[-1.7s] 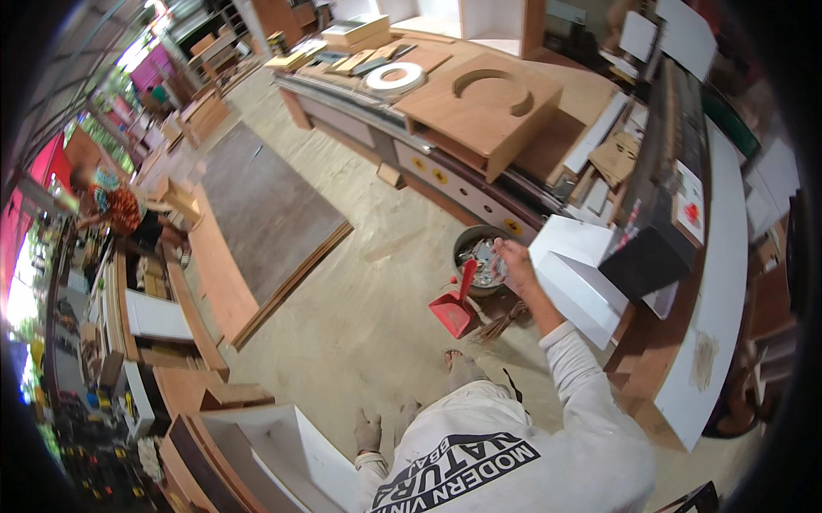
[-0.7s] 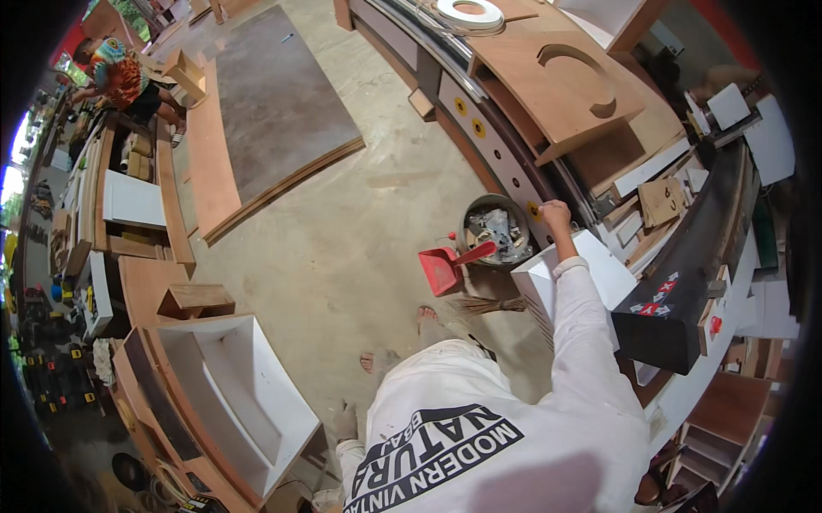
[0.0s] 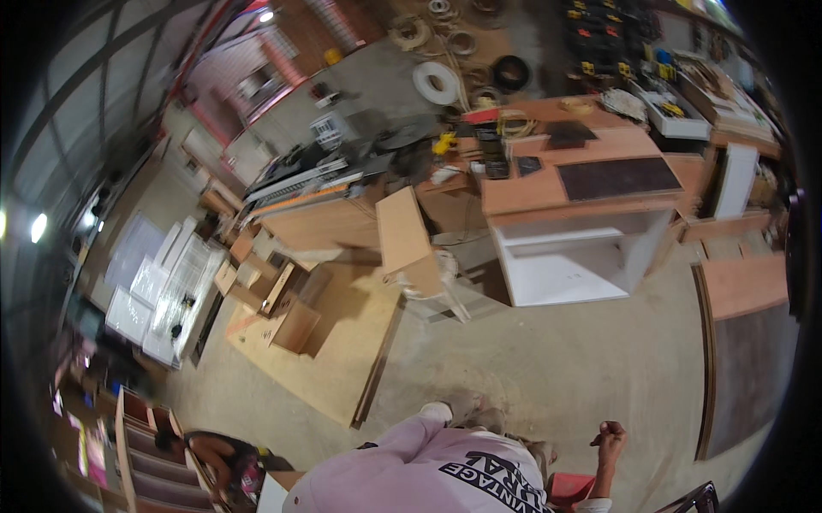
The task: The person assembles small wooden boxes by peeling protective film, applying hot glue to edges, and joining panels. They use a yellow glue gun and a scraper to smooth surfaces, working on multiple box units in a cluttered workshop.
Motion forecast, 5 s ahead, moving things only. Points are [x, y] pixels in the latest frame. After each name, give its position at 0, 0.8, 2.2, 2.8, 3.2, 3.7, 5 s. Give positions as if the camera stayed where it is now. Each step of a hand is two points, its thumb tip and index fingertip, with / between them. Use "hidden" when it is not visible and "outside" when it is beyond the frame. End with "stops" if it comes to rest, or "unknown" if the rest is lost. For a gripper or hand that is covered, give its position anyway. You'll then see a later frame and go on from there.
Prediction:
left hand: [466, 413]/[467, 407] [383, 446]/[381, 441] [208, 341]/[207, 342] [197, 338]/[197, 340] [183, 331]/[185, 330] [182, 330]/[184, 330] [214, 363]/[213, 364]
right hand: [603, 424]/[600, 429] [384, 362]/[384, 359] [209, 323]/[214, 333] [194, 328]/[201, 333] [184, 318]/[185, 325] [182, 314]/[183, 318] [247, 345]/[249, 343]

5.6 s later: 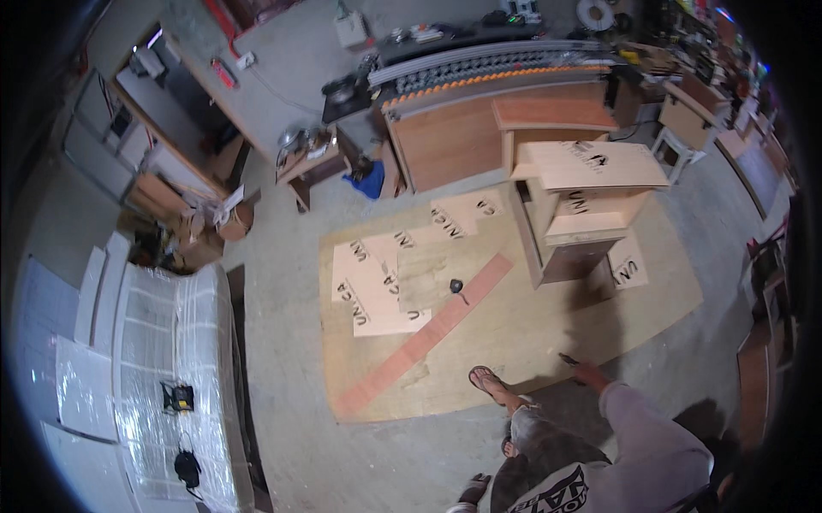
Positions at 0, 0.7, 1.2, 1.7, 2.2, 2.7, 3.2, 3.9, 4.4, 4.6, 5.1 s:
black utility knife: [570, 360] [668, 455] [744, 375] [766, 329] [777, 276] [772, 223] [737, 177] [711, 113] stops
left hand: [492, 479]/[488, 474] [514, 418]/[504, 416] [741, 356]/[740, 357] [760, 320]/[755, 326] [754, 233]/[754, 237] [766, 217]/[766, 227] [726, 167]/[727, 172] [711, 121]/[706, 120] stops
right hand: [573, 378]/[577, 375] [659, 456]/[650, 467] [729, 385]/[721, 390] [756, 341]/[752, 344] [770, 287]/[768, 291] [766, 231]/[763, 223] [742, 178]/[740, 177] [714, 124]/[712, 123] [714, 129]/[712, 127] [724, 134]/[722, 134] [721, 132]/[722, 135]

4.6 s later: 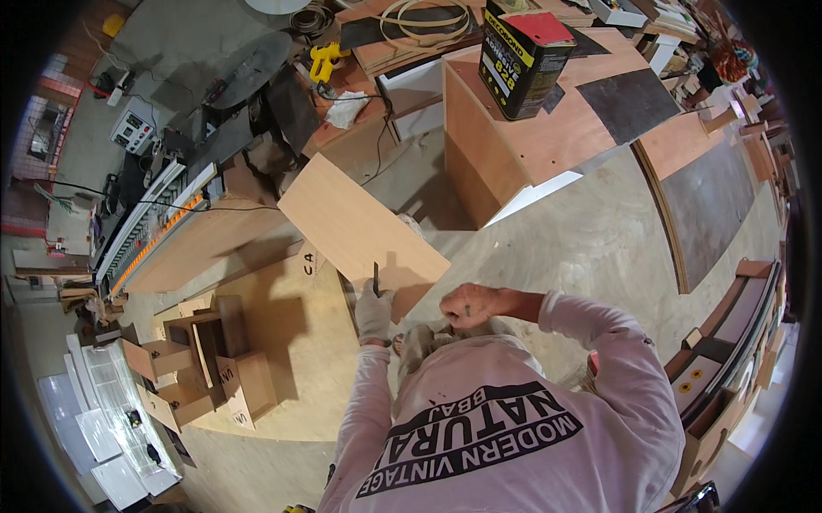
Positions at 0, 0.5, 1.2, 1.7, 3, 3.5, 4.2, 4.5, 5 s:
light wooden drawer box: [362, 235] [362, 230] [372, 229] [386, 230] [361, 202] [359, 211] [385, 260] [372, 264] [366, 265]
black utility knife: [376, 282] [380, 281] [331, 281] [325, 257] [350, 247] [341, 274] [353, 318] [359, 337] [369, 368]
left hand: [391, 292]/[376, 282] [391, 290]/[379, 283] [316, 245]/[318, 244] [314, 218]/[321, 217] [357, 255]/[352, 255] [353, 280]/[349, 277] [377, 337]/[369, 324] [363, 337]/[356, 326] [355, 347]/[358, 343]
right hand: [455, 315]/[451, 309] [475, 287]/[480, 290] [446, 243]/[448, 232] [378, 204]/[381, 196] [424, 212]/[417, 199] [413, 238]/[410, 228] [432, 317]/[421, 280] [443, 293]/[438, 275] [399, 239]/[398, 232]

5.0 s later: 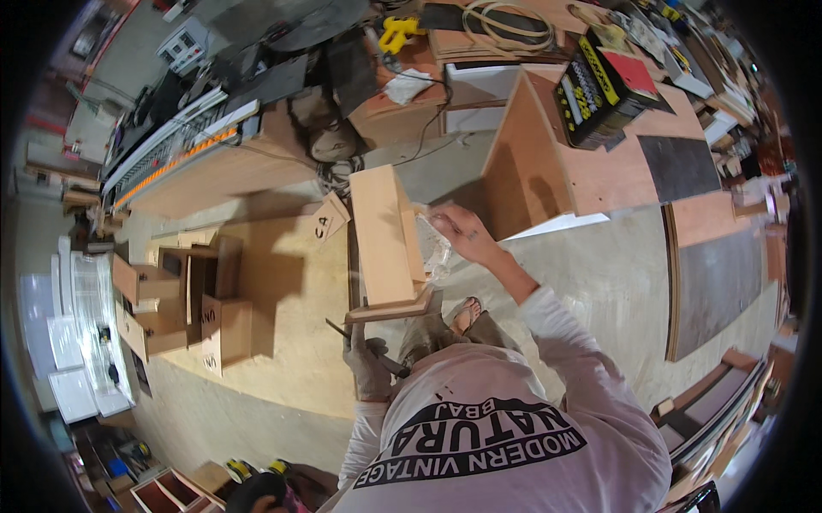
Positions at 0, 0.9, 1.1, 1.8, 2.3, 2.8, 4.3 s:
light wooden drawer box: [388, 244] [402, 250] [392, 250] [384, 244] [398, 234] [393, 236] [334, 226]
black utility knife: [366, 349] [338, 189] [375, 165] [322, 198] [315, 247] [314, 230] [265, 211]
left hand: [359, 324]/[362, 320] [348, 197]/[338, 178] [383, 175]/[371, 162] [334, 199]/[329, 211] [326, 245]/[328, 261] [325, 227]/[319, 216] [274, 206]/[279, 204]
right hand: [435, 228]/[435, 221] [462, 314]/[471, 305] [455, 310]/[455, 307] [461, 257]/[471, 251] [447, 179]/[451, 185] [455, 193]/[457, 196] [398, 181]/[404, 181]

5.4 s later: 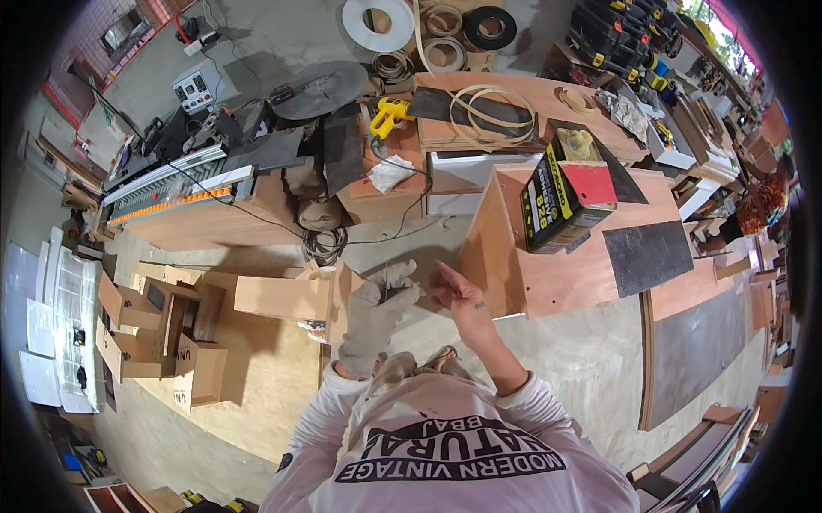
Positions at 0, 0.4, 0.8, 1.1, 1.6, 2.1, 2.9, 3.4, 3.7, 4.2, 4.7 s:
light wooden drawer box: [298, 300] [298, 300] [298, 300] [304, 302] [310, 306] [313, 309] [306, 303] [306, 300] stops
black utility knife: [389, 290] [416, 277] [315, 283] [267, 285] [273, 324] [280, 321] [278, 313] [275, 313] [269, 310] [267, 308] [259, 308]
yellow heat gun: [389, 115] [389, 115] [389, 115] [389, 115] [389, 115] [396, 113] [399, 153] [452, 293] [461, 315] [456, 341] [440, 347]
left hand: [409, 288]/[405, 265] [435, 277]/[434, 259] [320, 236]/[320, 226] [273, 283]/[266, 281] [275, 298]/[261, 301] [283, 304]/[264, 298] [285, 287]/[269, 276] [277, 278]/[266, 272] [273, 278]/[261, 273] [269, 277]/[259, 273] [272, 276]/[265, 277]
right hand: [440, 290]/[427, 281] [443, 266]/[443, 258] [448, 251]/[443, 240] [419, 239]/[421, 233] [392, 143]/[394, 144] [392, 122]/[392, 120] [423, 157]/[408, 165] [466, 304]/[458, 306] [467, 340]/[465, 324] [466, 366]/[463, 347] [453, 375]/[449, 353]

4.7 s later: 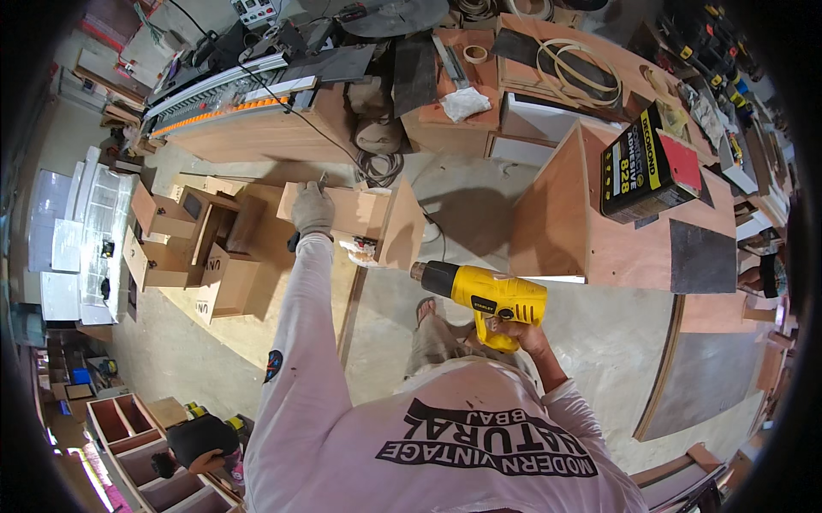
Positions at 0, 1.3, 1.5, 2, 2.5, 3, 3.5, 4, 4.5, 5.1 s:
light wooden drawer box: [357, 218] [353, 215] [352, 214] [352, 215] [355, 217] [360, 216] [373, 225] [367, 223] stops
black utility knife: [303, 223] [302, 217] [301, 218] [301, 218] [298, 217] [295, 216] [307, 186] [302, 185] stops
yellow heat gun: [491, 296] [483, 245] [478, 258] [472, 297] [473, 294] [483, 254] [472, 274] [468, 258] [467, 268] [467, 281]
left hand: [323, 191]/[315, 191] [327, 188]/[318, 181] [327, 187]/[318, 180] [326, 189]/[318, 180] [324, 190]/[315, 181] [322, 188]/[314, 180] [312, 186]/[304, 180] [309, 185]/[301, 179] stops
right hand: [497, 329]/[498, 305] [482, 276]/[483, 267] [478, 289]/[479, 278] [477, 325]/[477, 312] [476, 321]/[474, 310] [478, 285]/[480, 272] [471, 293]/[467, 293] [466, 285]/[464, 276] [462, 295]/[460, 287] [464, 295]/[461, 294]

